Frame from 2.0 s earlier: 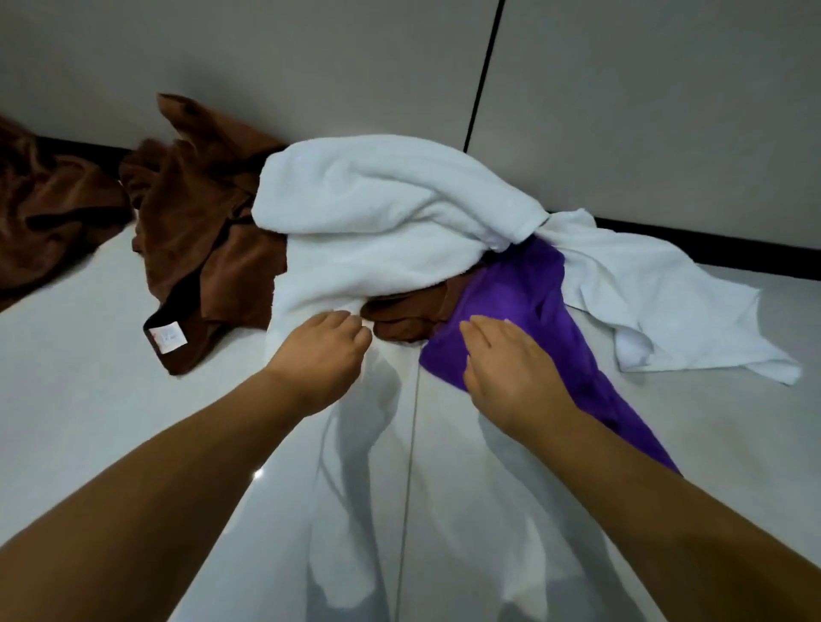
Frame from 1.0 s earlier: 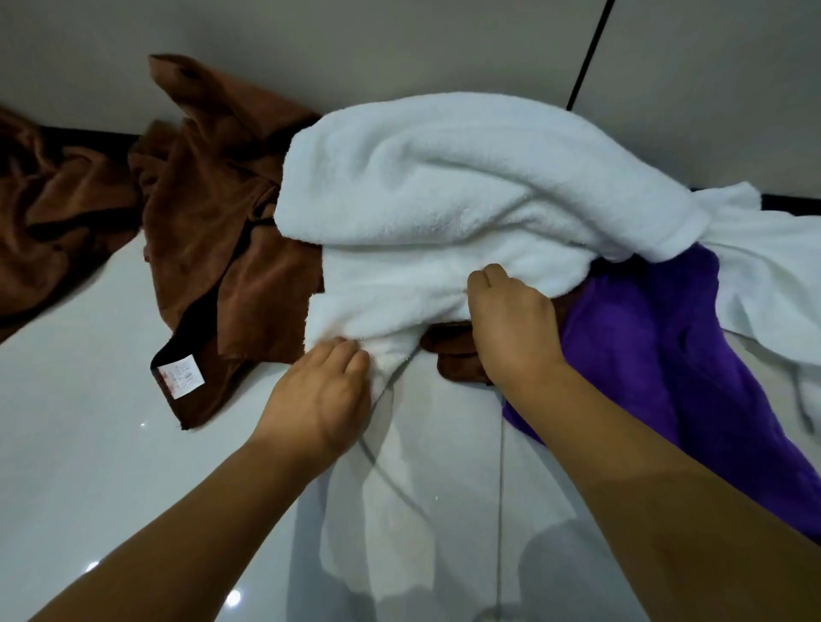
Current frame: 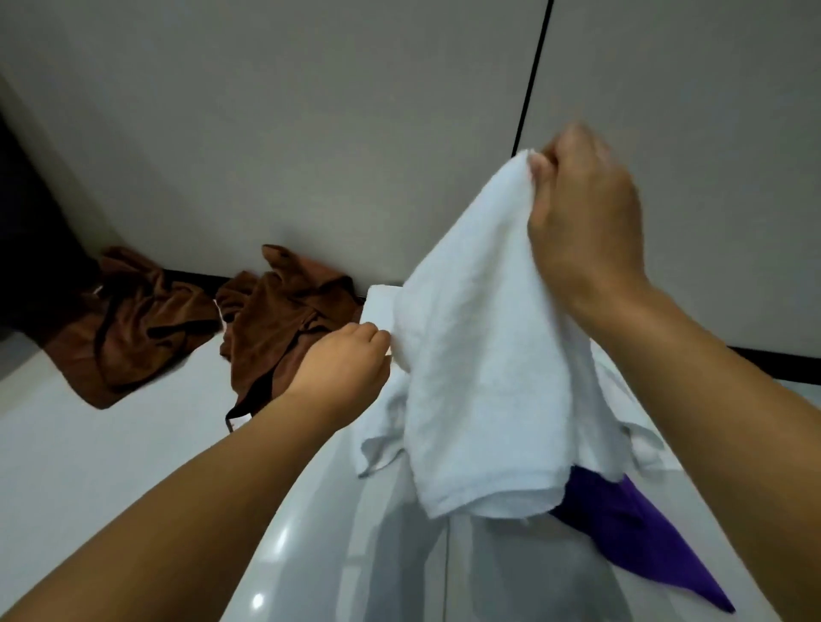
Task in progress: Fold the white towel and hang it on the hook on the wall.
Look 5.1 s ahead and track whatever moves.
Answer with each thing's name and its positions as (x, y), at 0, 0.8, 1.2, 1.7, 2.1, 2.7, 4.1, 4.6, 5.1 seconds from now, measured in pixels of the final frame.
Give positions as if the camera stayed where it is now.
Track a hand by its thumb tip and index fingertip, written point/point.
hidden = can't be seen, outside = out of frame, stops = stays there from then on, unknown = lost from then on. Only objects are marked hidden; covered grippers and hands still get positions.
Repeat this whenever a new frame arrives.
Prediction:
white towel: (494, 359) (545, 331) (521, 330) (479, 421) (440, 476) (454, 451) (492, 393) (448, 419) (455, 407)
left hand: (377, 370)/(369, 367) (509, 456)/(465, 394) (480, 418)/(470, 398) (425, 312)/(416, 327) (446, 275)/(438, 280) (452, 277)/(413, 300) (269, 276)/(243, 303) (156, 263)/(155, 306) (144, 270)/(144, 302)
right hand: (545, 143)/(541, 167) (660, 131)/(643, 152) (621, 167)/(602, 186) (534, 304)/(530, 323) (420, 332)/(436, 319) (506, 270)/(500, 285) (763, 302)/(744, 348) (699, 418)/(695, 395) (786, 376)/(770, 374)

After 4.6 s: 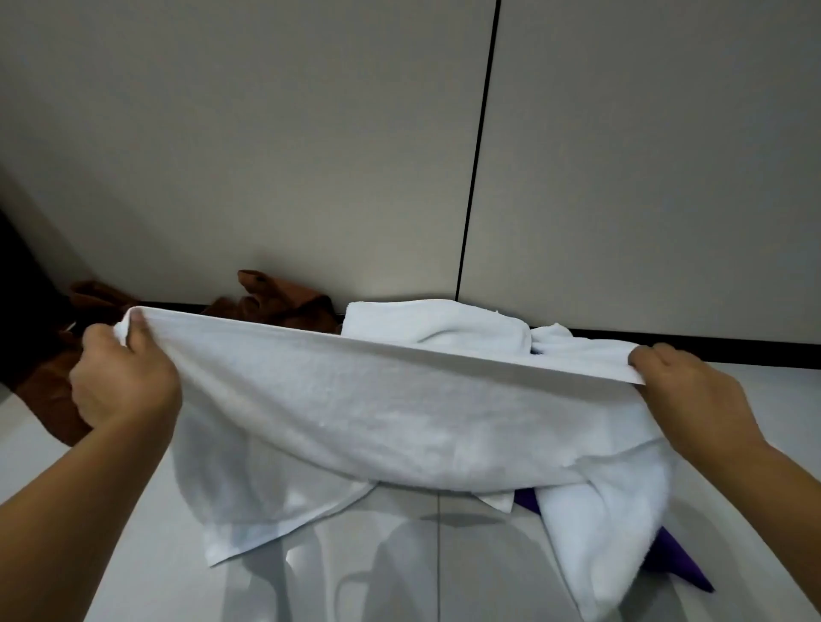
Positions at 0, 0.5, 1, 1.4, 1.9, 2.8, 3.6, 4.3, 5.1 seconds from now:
white towel: (423, 430) (430, 418) (436, 437) (424, 454) (437, 422) (428, 433) (358, 443) (364, 398) (292, 384)
left hand: (128, 301)/(130, 341) (117, 308)/(119, 339) (128, 326)/(134, 352) (278, 313)/(266, 332) (445, 267)/(450, 298) (410, 303)/(426, 318) (366, 206)/(382, 235) (374, 200)/(402, 228) (253, 154)/(273, 161)
right hand: (661, 409)/(655, 387) (733, 363)/(720, 362) (734, 380)/(731, 394) (581, 326)/(590, 334) (454, 272)/(430, 287) (441, 281)/(427, 313) (357, 347)/(375, 334) (316, 388)/(353, 329) (425, 463)/(426, 426)

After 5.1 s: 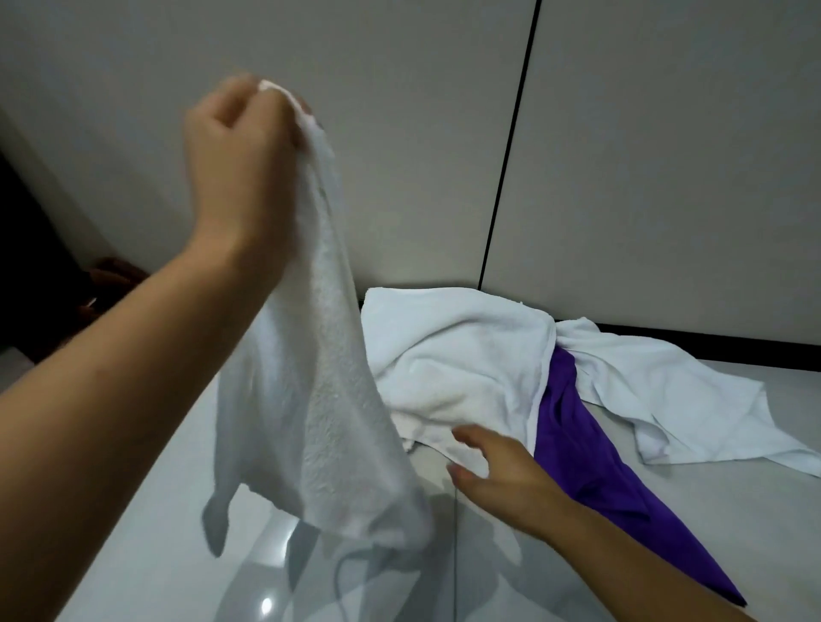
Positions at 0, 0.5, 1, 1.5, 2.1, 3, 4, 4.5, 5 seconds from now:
white towel: (314, 372) (357, 407) (362, 404) (372, 385) (334, 378) (301, 373) (431, 354) (434, 369) (428, 371)
left hand: (278, 119)/(300, 127) (418, 204)/(433, 219) (405, 179)/(443, 162) (426, 181)/(454, 170) (356, 123)/(382, 119) (267, 104)/(288, 89) (249, 203)/(259, 225) (240, 222)/(250, 239) (239, 242)/(245, 249)
right hand: (445, 458)/(446, 419) (397, 286)/(416, 248) (331, 327)/(351, 310) (397, 251)/(435, 218) (241, 482)/(254, 438) (322, 503)/(333, 462) (610, 290)/(634, 287) (600, 297)/(638, 316) (616, 277)/(624, 287)

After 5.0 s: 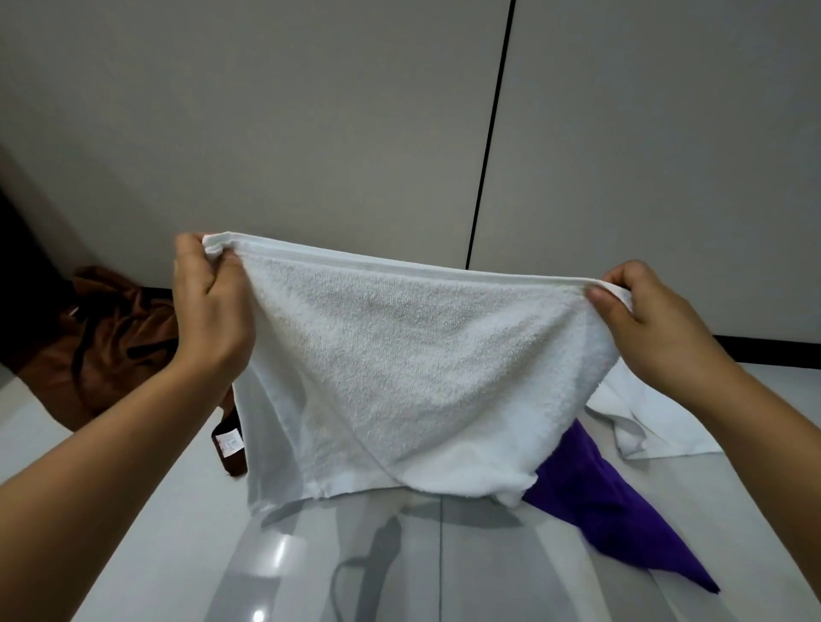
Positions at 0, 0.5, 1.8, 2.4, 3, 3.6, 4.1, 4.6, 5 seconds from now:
white towel: (410, 372) (456, 400) (358, 324) (420, 368) (481, 415) (478, 423) (452, 404) (412, 409) (370, 418)
left hand: (224, 249)/(230, 256) (275, 335)/(279, 340) (238, 96)/(244, 137) (221, 299)/(235, 310) (418, 246)/(448, 287) (494, 354)/(438, 368) (406, 311)/(374, 357) (386, 294)/(336, 319) (377, 289)/(321, 316)
right hand: (588, 278)/(596, 288) (548, 222)/(542, 253) (516, 358)/(518, 377) (591, 234)/(571, 233) (506, 248)/(481, 247) (536, 231)/(512, 229) (543, 260)/(523, 259) (557, 317)/(531, 304) (538, 316)/(527, 301)

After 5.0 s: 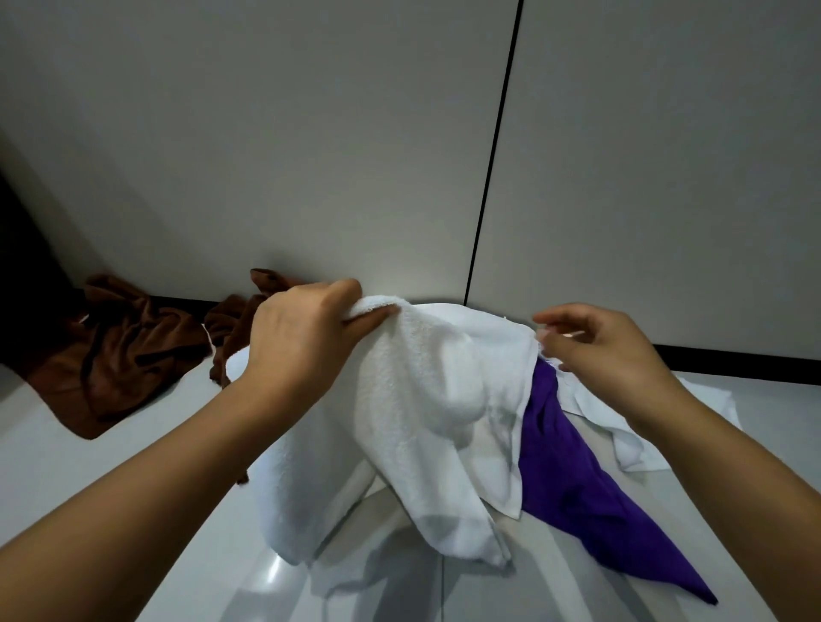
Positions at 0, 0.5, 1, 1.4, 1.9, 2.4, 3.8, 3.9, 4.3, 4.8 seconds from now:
white towel: (378, 423) (386, 433) (423, 437) (415, 429) (462, 27) hidden hidden hidden hidden hidden
left hand: (388, 302)/(333, 326) (436, 316)/(393, 314) (413, 319)/(353, 325) (397, 327)/(351, 337) outside unknown
right hand: (538, 329)/(528, 314) (408, 357)/(419, 331) (479, 322)/(508, 329) (461, 340)/(488, 341) outside/(593, 3) unknown

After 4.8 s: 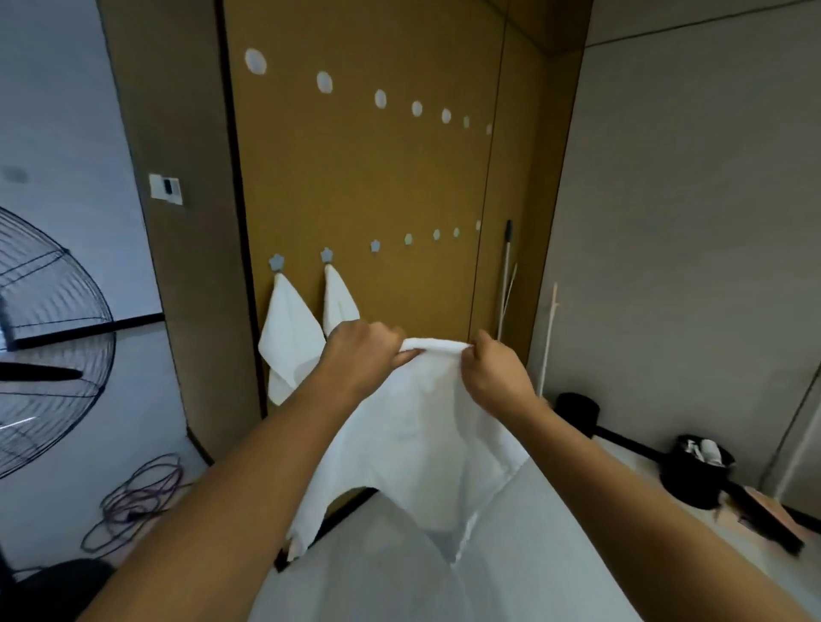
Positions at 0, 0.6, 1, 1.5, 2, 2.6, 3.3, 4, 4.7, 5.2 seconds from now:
white towel: (410, 436) (448, 325) (418, 294) (392, 278) (391, 277) (395, 279) (391, 288) (388, 292) (399, 290) (399, 290)
left hand: (420, 342)/(391, 333) (440, 274)/(419, 275) (411, 257)/(395, 262) (383, 251)/(376, 258) (374, 247)/(367, 261) (372, 254)/(371, 260) (378, 277)/(373, 276) (372, 280)/(367, 292) (378, 275)/(371, 276) (376, 310)/(368, 318)
right hand: (468, 343)/(470, 359) (455, 272)/(464, 278) (423, 257)/(432, 263) (397, 251)/(405, 255) (382, 248)/(387, 253) (379, 256)/(383, 261) (382, 272)/(376, 272) (384, 276)/(381, 281) (385, 279)/(380, 273) (384, 300)/(373, 295)

